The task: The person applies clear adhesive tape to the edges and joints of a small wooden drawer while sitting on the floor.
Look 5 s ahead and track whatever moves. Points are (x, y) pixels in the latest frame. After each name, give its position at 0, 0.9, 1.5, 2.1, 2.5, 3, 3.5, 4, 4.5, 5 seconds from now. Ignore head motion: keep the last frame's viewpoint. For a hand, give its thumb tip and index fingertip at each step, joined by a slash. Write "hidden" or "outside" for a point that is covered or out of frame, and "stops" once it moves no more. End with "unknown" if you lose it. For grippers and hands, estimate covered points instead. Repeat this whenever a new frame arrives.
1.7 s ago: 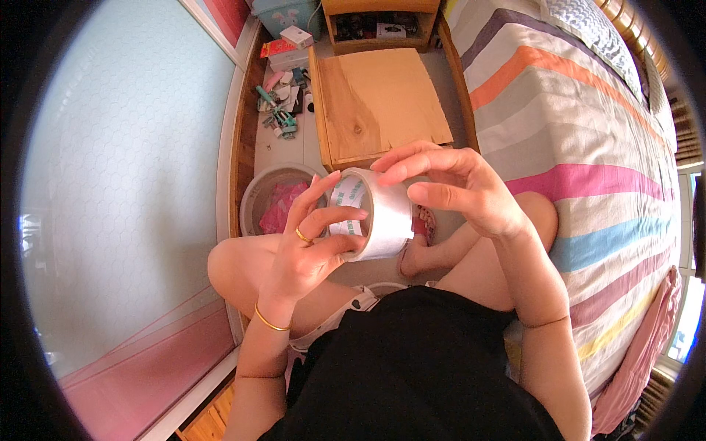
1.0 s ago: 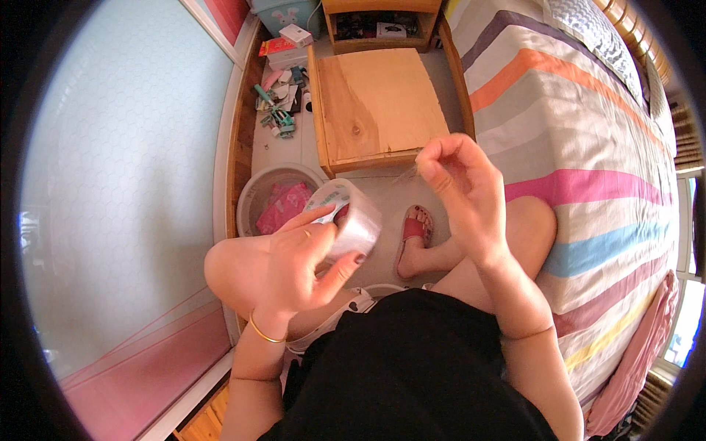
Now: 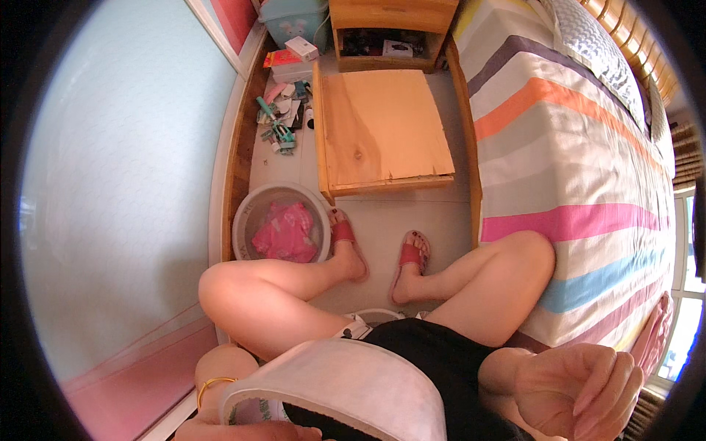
roll of clear tape: (333, 402) (349, 393) (583, 146) stops
strip of clear tape: hidden hidden (595, 232) (532, 199) (448, 202) (459, 188) (462, 197) (446, 196) (431, 172) (397, 161)
left hand: outside outside (574, 174)/(578, 162) (374, 119)/(385, 104) (358, 180)/(374, 157) (351, 161)/(343, 130) (321, 159)/(328, 164) (331, 174)/(318, 171) (322, 164)/(307, 159) (329, 164)/(311, 160)

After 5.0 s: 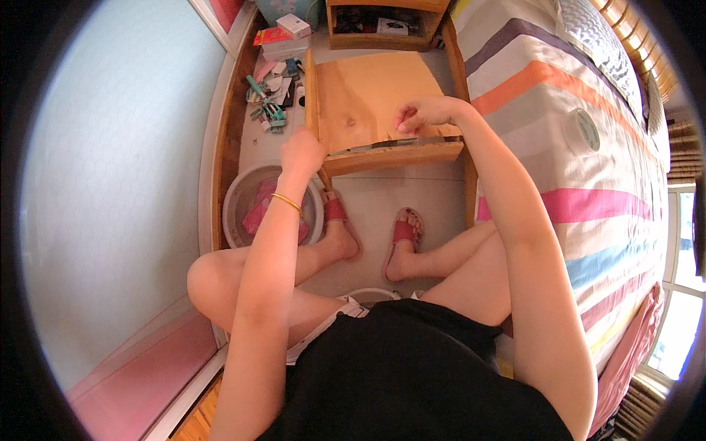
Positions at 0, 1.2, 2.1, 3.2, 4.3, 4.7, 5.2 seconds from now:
small wooden drawer: (381, 108) (375, 109) (382, 110) (369, 93) (438, 95) (438, 209) (428, 228)
strip of clear tape: (392, 138) (392, 145) (407, 155) (394, 118) outside (419, 133) (414, 179)
left hand: (321, 141)/(303, 137) (318, 143)/(301, 137) (314, 146)/(304, 138) (298, 144)/(282, 142) (303, 244)/(351, 230) (366, 308)/(391, 297) (350, 323)/(373, 308)
right hand: (400, 131)/(400, 129) (398, 129)/(405, 100) (424, 158)/(415, 161) (414, 115)/(410, 115) outside (446, 123)/(448, 120) (450, 179)/(445, 159)

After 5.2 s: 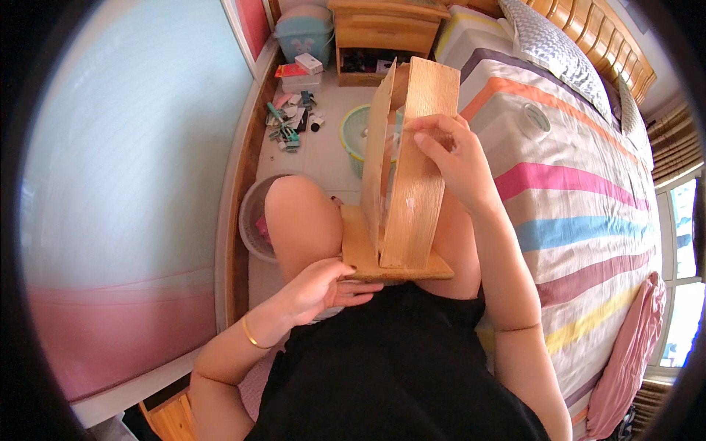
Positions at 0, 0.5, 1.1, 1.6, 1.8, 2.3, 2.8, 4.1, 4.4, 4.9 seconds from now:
small wooden drawer: (408, 174) (412, 170) (413, 163) (416, 158) (417, 157) (419, 159) (417, 160) (407, 162) (404, 159) (415, 163)
strip of clear tape: (397, 143) (392, 147) hidden hidden hidden hidden hidden (413, 145) (407, 143) (407, 146)
left hand: (351, 267)/(371, 262) (412, 189)/(359, 132) (416, 176)/(389, 118) (419, 175)/(399, 115) (429, 185)/(413, 117) (442, 187)/(427, 126) (431, 189)/(438, 152) (399, 61)/(375, 49) (395, 162)/(372, 126) (416, 225)/(373, 144)
right hand: (420, 140)/(417, 130) (434, 163)/(425, 154) (434, 162)/(427, 145) (433, 162)/(426, 145) (439, 157)/(424, 154) (433, 154)/(430, 141) (425, 132)/(425, 126) (427, 138)/(435, 128) (425, 135)/(430, 123) (426, 136)/(428, 125)

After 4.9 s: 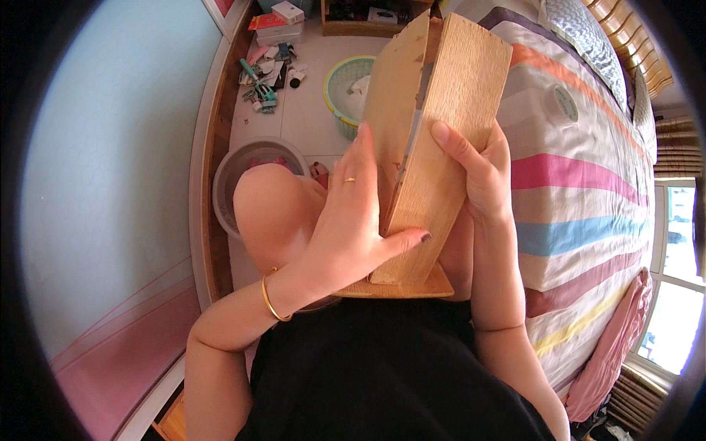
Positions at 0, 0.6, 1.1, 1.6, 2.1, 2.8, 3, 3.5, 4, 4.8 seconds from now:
roll of clear tape: (559, 106) (559, 106) (559, 106) (559, 106) (554, 106) (535, 101) (482, 151) (393, 173) (370, 184) (356, 140)
small wooden drawer: (425, 160) (421, 154) (423, 158) (437, 159) (432, 162) (461, 175) stops
left hand: (418, 233)/(366, 128) (421, 218)/(405, 98) (409, 225)/(439, 142) (421, 230)/(457, 143) (414, 216)/(456, 163) (457, 177)/(469, 65) (462, 162)/(449, 26) (346, 190)/(330, 165) (299, 188)/(318, 181) (384, 226)/(353, 214)
right hand: (443, 126)/(443, 103) (440, 125)/(443, 101) (440, 159)/(445, 109) (565, 134)/(578, 122) (541, 121)/(561, 109) (560, 158)/(559, 133) (532, 198)/(524, 153) (447, 239)/(473, 103) (435, 235)/(443, 138) (427, 200)/(465, 153)

